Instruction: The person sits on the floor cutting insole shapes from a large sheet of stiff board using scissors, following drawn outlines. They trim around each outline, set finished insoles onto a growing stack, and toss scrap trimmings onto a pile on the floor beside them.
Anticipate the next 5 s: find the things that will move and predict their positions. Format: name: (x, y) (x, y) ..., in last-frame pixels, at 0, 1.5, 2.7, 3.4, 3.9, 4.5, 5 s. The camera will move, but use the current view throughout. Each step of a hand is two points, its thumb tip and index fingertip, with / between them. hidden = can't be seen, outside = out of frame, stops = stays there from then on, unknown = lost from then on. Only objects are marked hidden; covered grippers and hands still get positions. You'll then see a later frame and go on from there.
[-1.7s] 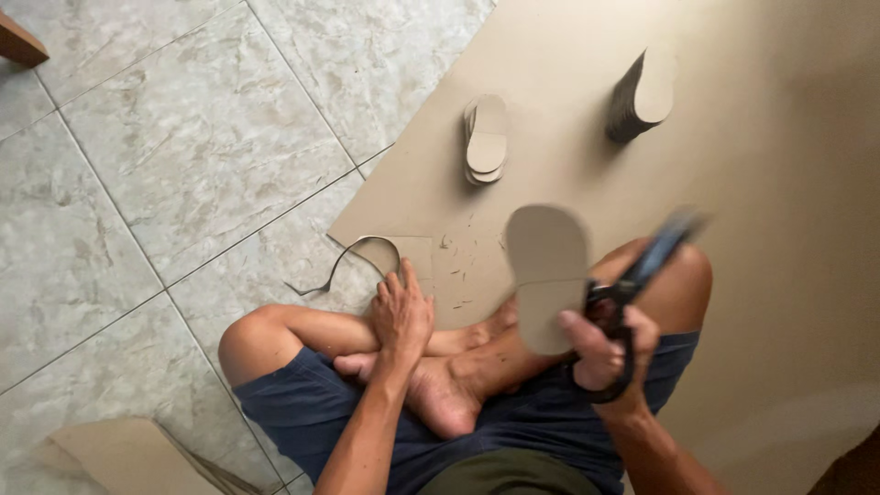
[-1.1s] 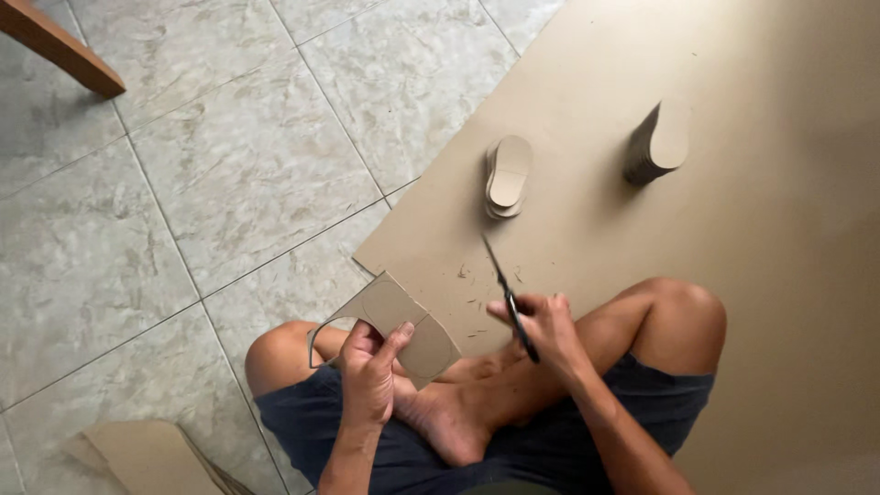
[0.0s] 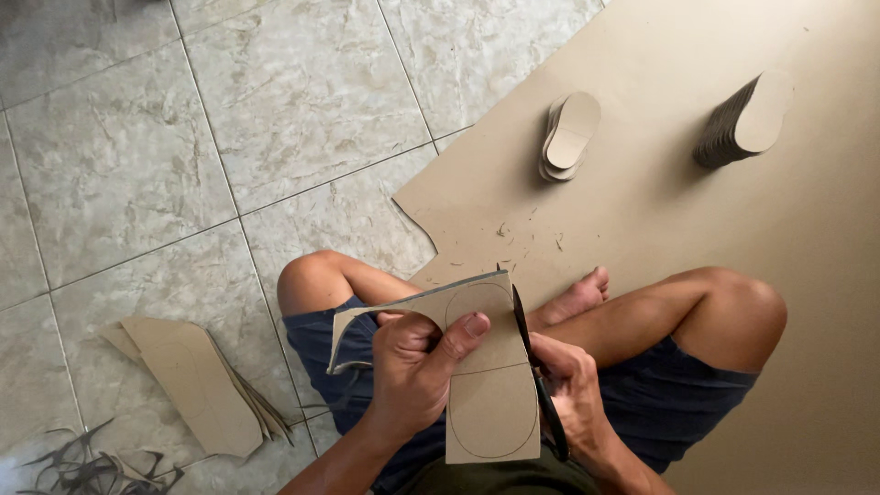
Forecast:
black scissors: (538, 374) (544, 390) (550, 388) (546, 386) (547, 391) (537, 401) (540, 401)
tan insole piece with a crosswise line: (492, 371) (456, 409) (422, 361) (421, 335) (427, 323) (423, 309) (445, 314)
left hand: (480, 321)/(488, 331) (481, 355)/(492, 361) (486, 337)/(499, 345) (472, 341)/(474, 348) (476, 344)/(473, 356) (461, 349)/(456, 345) (458, 326)/(461, 349)
right hand: (504, 376)/(497, 352) (519, 405)/(503, 366) (541, 409)/(511, 353) (535, 422)/(510, 377) (555, 430)/(518, 375) (538, 444)/(515, 403) (526, 424)/(504, 372)

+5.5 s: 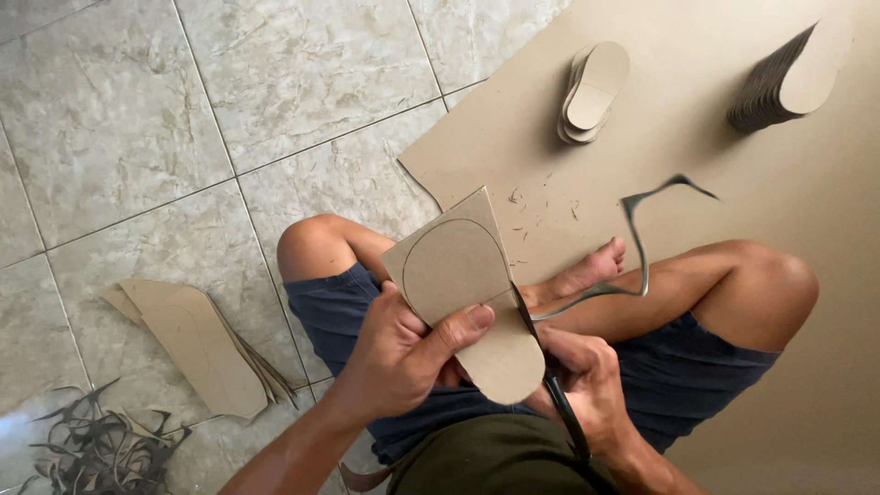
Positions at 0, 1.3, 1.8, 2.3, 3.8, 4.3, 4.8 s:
tan insole piece with a crosswise line: (470, 305) (497, 371) (486, 383) (459, 390) (418, 317) stops
left hand: (483, 315)/(489, 340) (493, 339)/(506, 344) (487, 346)/(496, 359) (477, 355)/(492, 366) (470, 312)/(480, 317) (466, 321)/(474, 328) (471, 335)/(490, 341)
right hand: (518, 378)/(515, 352) (534, 374)/(519, 337) (522, 379)/(511, 344) (521, 393)/(515, 373) (525, 400)/(512, 360) (533, 411)/(518, 374) (547, 420)/(509, 361)

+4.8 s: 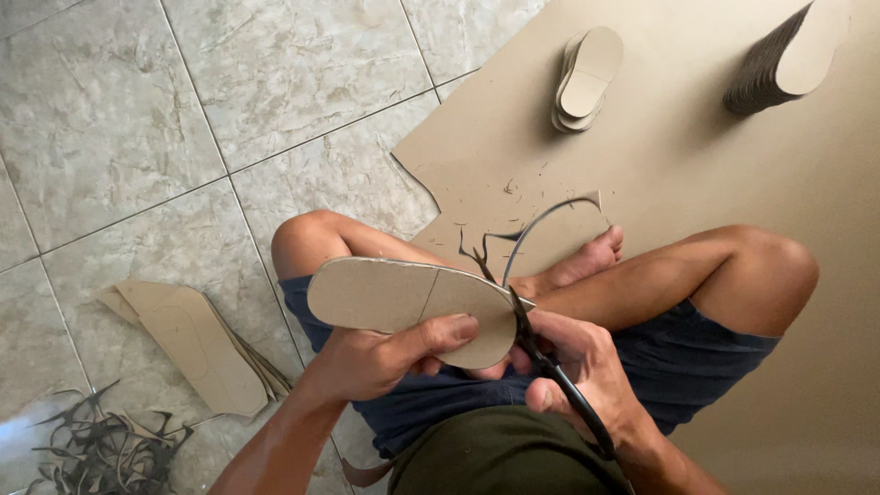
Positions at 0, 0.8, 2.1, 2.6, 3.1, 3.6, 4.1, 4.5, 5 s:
black scissors: (542, 363) (545, 372) (556, 353) (558, 315) (590, 319) (551, 353) (577, 325) (559, 321) (639, 155)
tan insole piece with a crosswise line: (413, 308) (406, 298) (488, 288) (464, 273) (510, 311) (487, 315) (483, 318) (494, 318) (606, 53)
thin curly trimming strip: hidden hidden (514, 229) (514, 229) (514, 229) (514, 229) (514, 229) (514, 229) (534, 238)
left hand: (467, 322)/(487, 327) (445, 323)/(457, 312) (473, 292)/(486, 271) (451, 273)/(464, 256) (489, 329)/(511, 307) (456, 288)/(469, 279) (458, 291)/(468, 287) (469, 299)/(475, 280) (495, 285)/(493, 263)
right hand: (545, 403)/(507, 349) (532, 419)/(544, 391) (518, 343)/(519, 320) (540, 336)/(539, 336) (550, 348)/(538, 328) (533, 358)/(536, 319) (535, 332)/(543, 340) (528, 345)/(529, 330) (605, 153)/(602, 169)

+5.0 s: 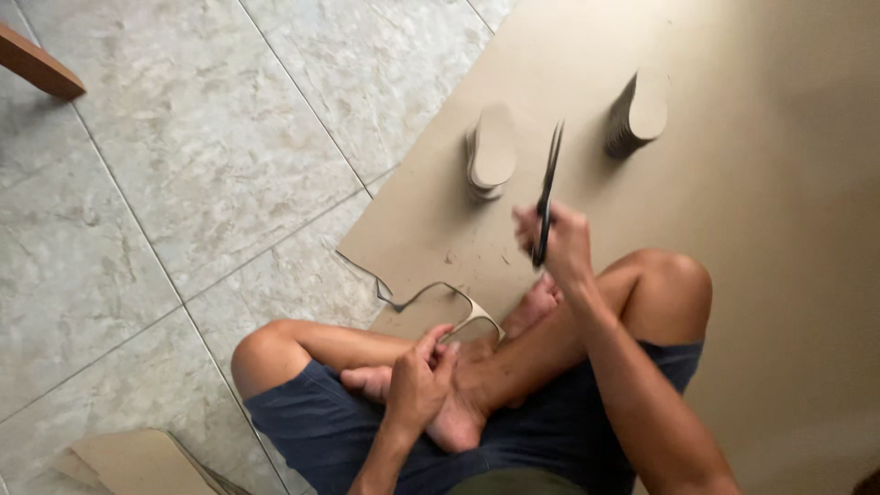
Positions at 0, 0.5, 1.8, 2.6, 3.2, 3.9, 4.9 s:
black scissors: (546, 203) (495, 274) (517, 234) (508, 288) (504, 360) (503, 355) (499, 367)
thin curly trimming strip: (462, 297) (457, 296) hidden hidden hidden outside outside
tan board with X-marked insole outlines: (140, 465) (140, 465) outside (170, 373) (355, 267) (315, 259) (306, 283)
left hand: (457, 347)/(451, 326) (448, 334)/(441, 333) (191, 494)/outside (303, 331)/(313, 324) (414, 306)/(433, 316) (395, 293)/(406, 290) (416, 325)/(421, 321)
right hand: (518, 208)/(521, 221) (481, 286)/(510, 286) (504, 252)/(520, 234) (496, 303)/(511, 310) (500, 382)/(477, 360) (490, 379)/(466, 334) (509, 391)/(484, 382)

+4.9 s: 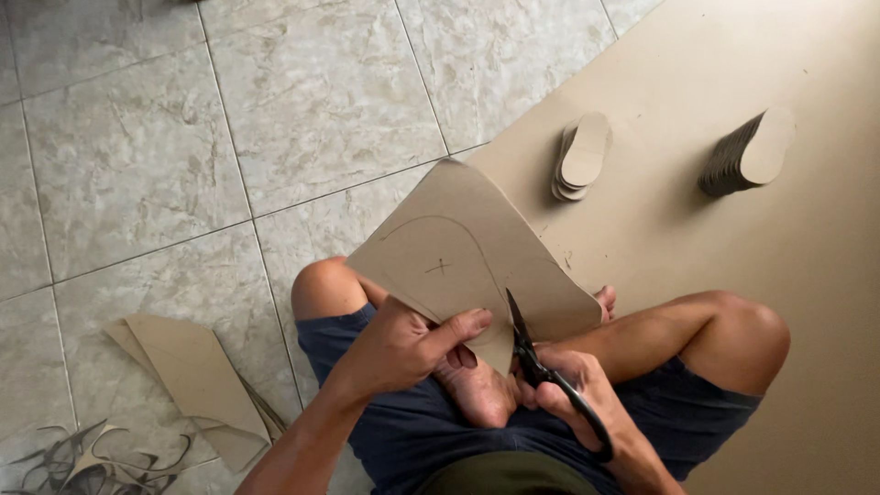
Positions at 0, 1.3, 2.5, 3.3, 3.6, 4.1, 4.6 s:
black scissors: (536, 368) (544, 387) (549, 384) (555, 392) stops
tan board with X-marked insole outlines: (461, 264) (461, 288) (483, 327) (504, 363) (495, 370) (494, 387) (473, 396)
left hand: (482, 313)/(485, 310) (469, 302)/(474, 314) (489, 336)/(498, 339) (488, 338)/(494, 350) (485, 340)/(499, 350) (491, 351)/(502, 356) (483, 358)/(493, 370)
right hand: (546, 390)/(515, 378) (526, 396)/(527, 381) (522, 400)/(526, 385) (533, 396)/(529, 380) (530, 405)/(534, 392) (533, 405)/(527, 387) (529, 413)/(527, 399)

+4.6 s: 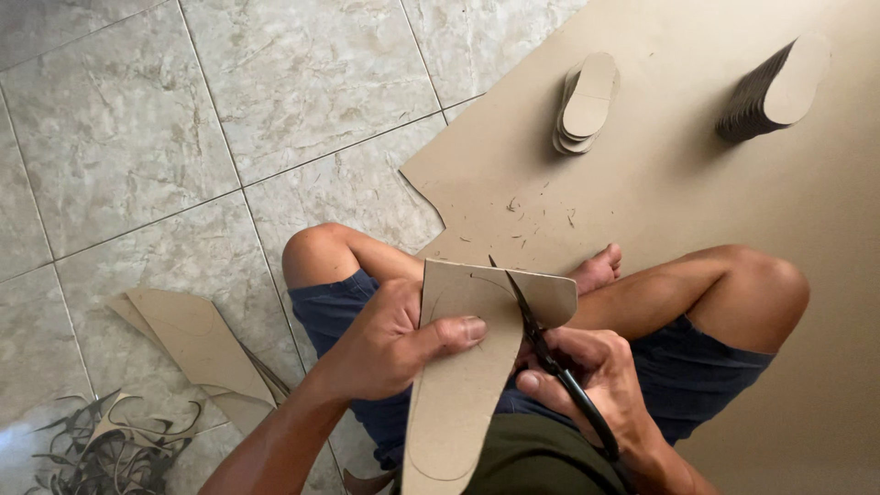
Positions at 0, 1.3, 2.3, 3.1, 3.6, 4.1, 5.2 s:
black scissors: (547, 360) (550, 347) (548, 351) (542, 362) (537, 369) (541, 365) (537, 378)
tan board with X-marked insole outlines: (462, 364) (432, 327) (421, 330) (402, 313) (392, 298) (408, 279) (429, 286)
left hand: (471, 325)/(483, 338) (488, 312)/(492, 308) (481, 325)/(496, 331) (462, 327)/(470, 333) (443, 328)/(449, 313) (411, 290)/(427, 306) (430, 305)/(435, 325)
right hand: (523, 380)/(522, 365) (531, 367)/(514, 320) (539, 385)/(522, 337) (528, 399)/(522, 369) (535, 413)/(508, 364) (529, 404)/(513, 359) (522, 426)/(533, 393)

